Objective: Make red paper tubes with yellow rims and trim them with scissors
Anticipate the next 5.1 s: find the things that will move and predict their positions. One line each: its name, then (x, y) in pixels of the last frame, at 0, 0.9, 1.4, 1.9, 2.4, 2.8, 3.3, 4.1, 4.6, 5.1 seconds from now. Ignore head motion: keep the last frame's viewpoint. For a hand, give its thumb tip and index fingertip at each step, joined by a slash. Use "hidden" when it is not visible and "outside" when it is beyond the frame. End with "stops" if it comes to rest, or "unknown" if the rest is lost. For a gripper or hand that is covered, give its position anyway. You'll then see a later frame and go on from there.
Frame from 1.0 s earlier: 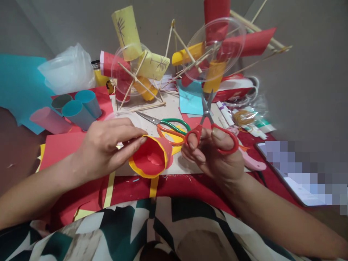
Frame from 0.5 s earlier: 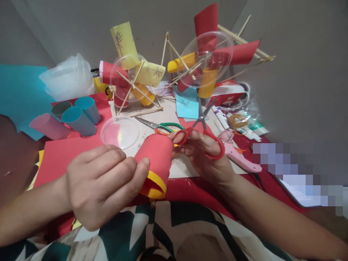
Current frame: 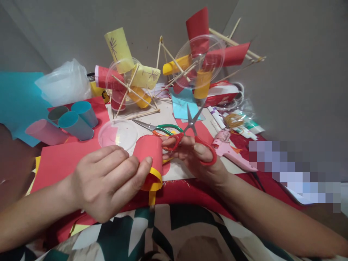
red paper tube with yellow rim: (148, 162) (136, 171) (136, 171) (122, 169) (132, 158) (135, 161) (136, 164) (142, 167) stops
red-handled scissors: (190, 134) (184, 128) (186, 131) (182, 139) (184, 141) (182, 150) (163, 157) (159, 162) stops
left hand: (135, 177)/(150, 164) (139, 142)/(142, 119) (141, 158)/(136, 134) (137, 168)/(133, 140) (137, 138)/(144, 138) (138, 143)/(137, 145) (138, 148)/(138, 150) (142, 153)/(145, 151) (139, 151)/(142, 153) (138, 151)/(141, 151)
right hand: (192, 141)/(168, 144) (189, 129)/(166, 136) (184, 133)/(165, 140) (179, 151)/(160, 148) (180, 156)/(159, 148) (165, 169)/(156, 157) (160, 168)/(172, 168) (163, 172)/(171, 171) (163, 172)/(171, 172) (162, 171)/(174, 174)

